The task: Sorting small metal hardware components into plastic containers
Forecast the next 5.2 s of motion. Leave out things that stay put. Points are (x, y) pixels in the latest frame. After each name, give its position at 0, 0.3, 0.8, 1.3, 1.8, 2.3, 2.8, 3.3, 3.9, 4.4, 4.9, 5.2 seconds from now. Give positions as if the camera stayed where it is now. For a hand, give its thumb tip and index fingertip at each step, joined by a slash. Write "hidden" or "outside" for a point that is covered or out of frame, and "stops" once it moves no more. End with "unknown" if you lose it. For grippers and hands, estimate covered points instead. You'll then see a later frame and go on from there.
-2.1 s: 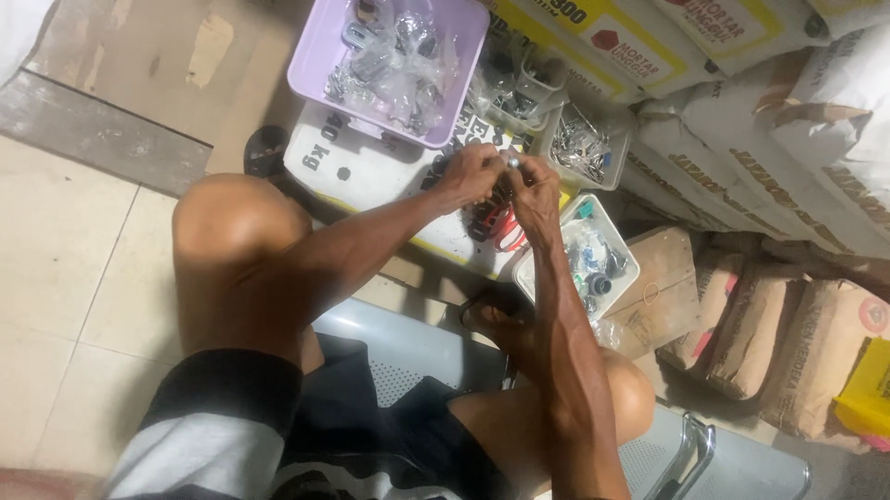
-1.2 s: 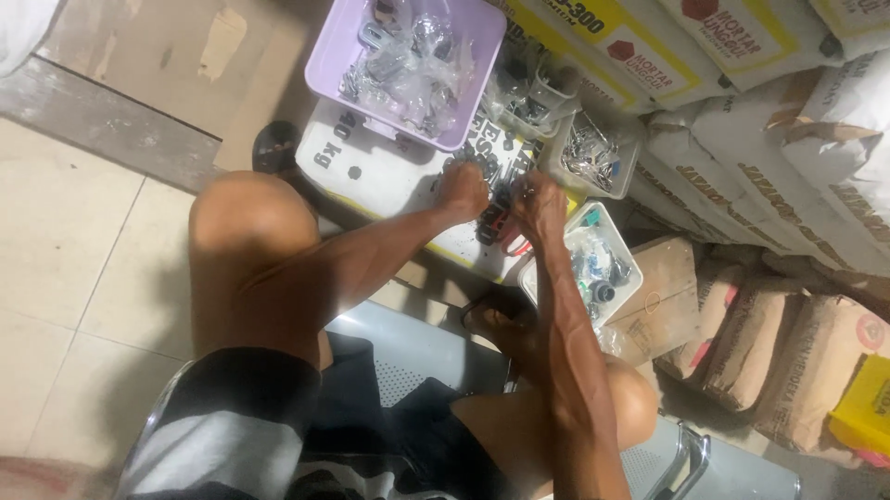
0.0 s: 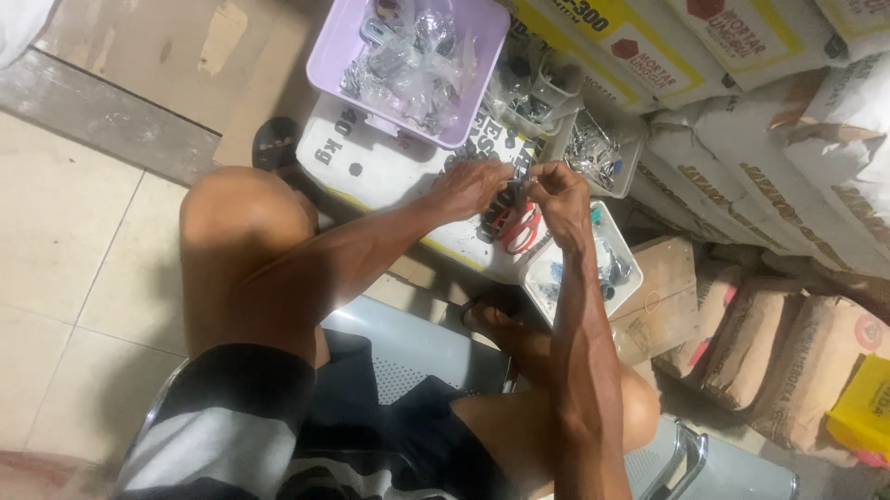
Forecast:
small silver screw: hidden hidden hidden hidden hidden (521, 176) (542, 171) (529, 168) (521, 183) (523, 192) hidden hidden
left hand: (501, 183)/(504, 186) (506, 179)/(499, 183) (501, 179)/(494, 181) (481, 176)/(476, 178) (477, 180)/(475, 185) (513, 172)/(511, 163) (521, 167)/(524, 168) (512, 162)/(513, 166) (509, 173)/(503, 182) (486, 181)/(476, 180) (477, 180)/(474, 184) (522, 189)/(517, 186)
right hand: (524, 187)/(525, 173) (517, 185)/(514, 173) (506, 193)/(509, 189) (503, 189)/(509, 179) (515, 192)/(518, 190) (520, 199)/(525, 196) (545, 173)/(548, 162) (532, 171)/(530, 164) (510, 192)/(519, 181) (509, 193)/(502, 186) (521, 198)/(524, 194) (528, 198)/(525, 192)

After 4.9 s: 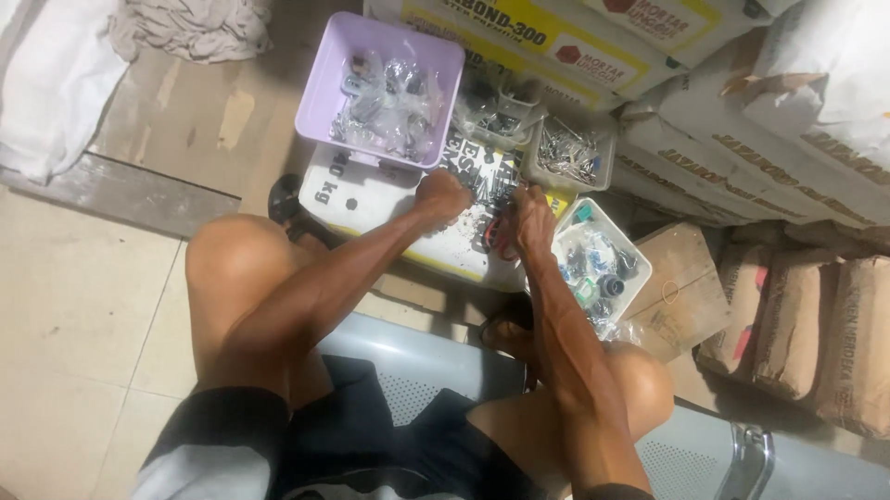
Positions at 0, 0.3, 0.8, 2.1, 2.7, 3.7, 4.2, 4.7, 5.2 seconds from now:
small silver screw: hidden hidden (522, 201) (507, 183) hidden hidden hidden hidden hidden
left hand: (462, 199)/(461, 204) (492, 194)/(491, 195) (489, 177)/(500, 180) (499, 170)/(492, 175) (469, 216)/(464, 220) (479, 201)/(478, 207) (484, 194)/(480, 198) (489, 188)/(479, 190) (467, 200)/(463, 205)
right hand: (509, 210)/(511, 206) (514, 208)/(511, 204) (531, 204)/(518, 197) (503, 193)/(513, 183) (495, 203)/(497, 193) (500, 204)/(492, 196) (492, 188)/(488, 180) (494, 194)/(495, 183) (493, 211)/(487, 201)

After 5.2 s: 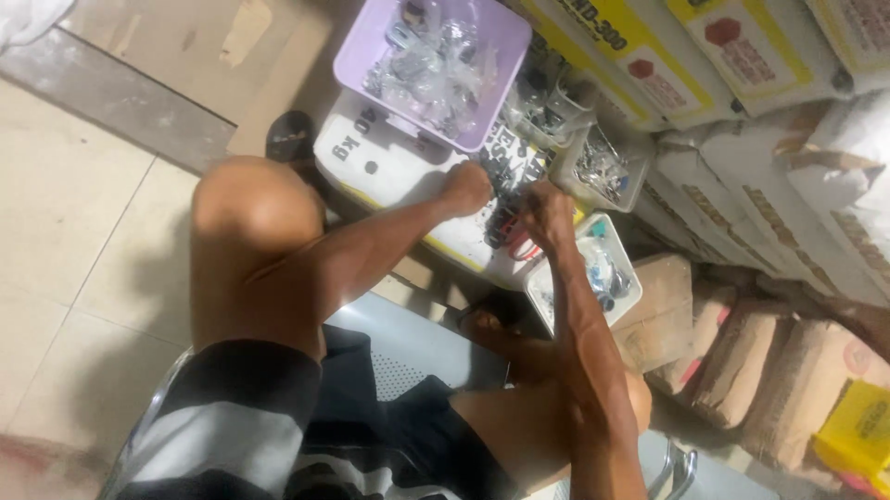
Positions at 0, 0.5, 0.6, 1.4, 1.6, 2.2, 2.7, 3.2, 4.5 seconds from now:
small silver screw: hidden (552, 198) (553, 198) (532, 179) (533, 180) (543, 175) (539, 184) (529, 202) hidden
left hand: (488, 183)/(483, 187) (496, 205)/(493, 208) (500, 208)/(493, 211) (521, 183)/(518, 184) (533, 181)/(527, 181) (539, 178)/(539, 175) (533, 172)/(532, 163) (492, 189)/(484, 187) (530, 189)/(522, 194)
right hand: (521, 205)/(517, 193) (546, 196)/(552, 191) (547, 198)/(546, 196) (529, 188)/(531, 176) (526, 187)/(533, 175) (544, 182)/(550, 175) (540, 188)/(544, 181) (524, 205)/(525, 197) (548, 199)/(544, 190)

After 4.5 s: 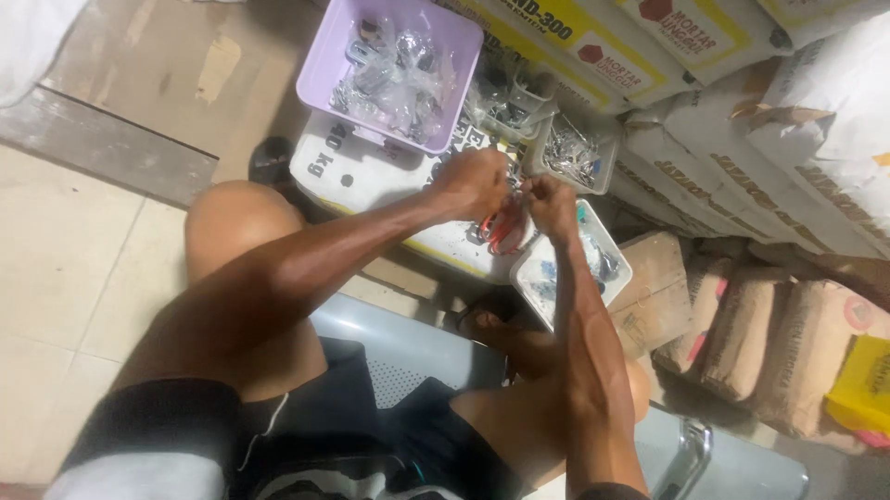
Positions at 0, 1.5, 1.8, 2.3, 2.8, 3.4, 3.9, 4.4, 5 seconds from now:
small silver screw: (524, 186) (522, 176) (506, 196) (514, 192) hidden hidden hidden hidden hidden
left hand: (498, 188)/(492, 194) (516, 178)/(512, 183) (495, 186)/(491, 187) (477, 197)/(472, 191) (479, 197)/(476, 199) (501, 201)/(503, 203) (511, 173)/(503, 169) (494, 173)/(491, 175) (471, 188)/(471, 188)
right hand: (524, 197)/(519, 190) (516, 189)/(522, 181) (501, 202)/(506, 194) (505, 196)/(502, 191) (510, 206)/(510, 197) (521, 195)/(522, 186) (520, 183)/(521, 174) (505, 193)/(508, 186) (526, 196)/(520, 186)

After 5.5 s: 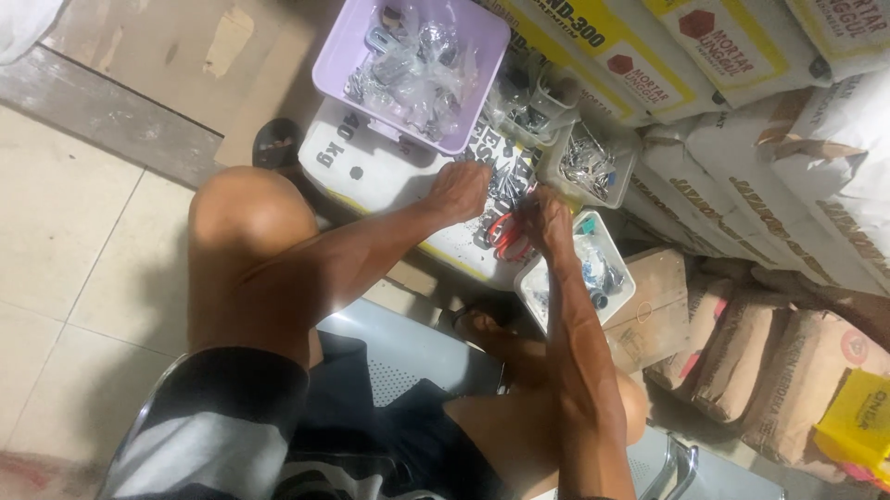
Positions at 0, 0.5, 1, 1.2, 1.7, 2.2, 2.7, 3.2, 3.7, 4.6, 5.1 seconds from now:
small silver screw: hidden (536, 185) (519, 186) (521, 174) (516, 198) (528, 202) hidden hidden hidden hidden hidden
left hand: (482, 188)/(477, 189) (514, 189)/(527, 184) (502, 189)/(495, 195) (508, 180)/(503, 180) (504, 180)/(495, 187) (473, 189)/(474, 184) (482, 187)/(481, 191) (494, 181)/(492, 184) (515, 186)/(518, 185) (479, 185)/(476, 179) (484, 185)/(481, 193)
right hand: (524, 217)/(526, 205) (541, 183)/(543, 176) (511, 192)/(512, 184) (526, 179)/(523, 173) (512, 202)/(521, 192) (519, 195)/(515, 189) (505, 219)/(503, 204) (510, 205)/(508, 192) (513, 201)/(526, 181) (520, 226)/(523, 210) (531, 205)/(530, 208)

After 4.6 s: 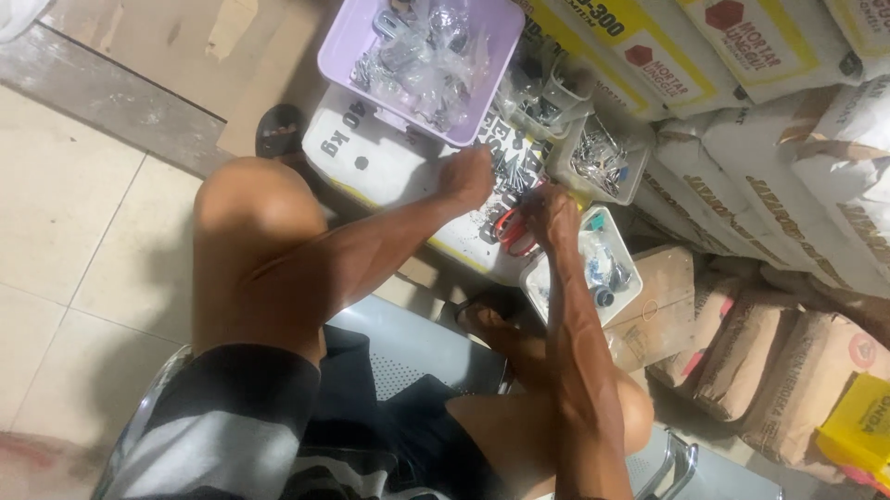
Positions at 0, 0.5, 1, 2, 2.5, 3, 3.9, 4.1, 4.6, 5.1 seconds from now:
small silver screw: hidden (544, 189) (536, 202) (523, 201) hidden hidden hidden hidden hidden hidden
small silver screw: hidden hidden hidden hidden hidden (544, 197) (557, 196) (548, 181) (540, 184) (529, 181)
left hand: (485, 176)/(483, 171) (491, 177)/(487, 185) (492, 179)/(490, 187) (512, 179)/(518, 177) (517, 189)/(523, 173) (490, 198)/(490, 193) (496, 178)/(502, 176) (490, 178)/(491, 179) (512, 163)/(516, 164) (518, 166)/(524, 165)
right hand: (526, 220)/(529, 203) (538, 199)/(537, 201) (539, 193)/(540, 188) (523, 198)/(522, 196) (541, 202)/(544, 199) (528, 202)/(529, 194) (539, 191)/(539, 187) (551, 183)/(550, 180) (548, 196)/(548, 178) (541, 192)/(534, 180)

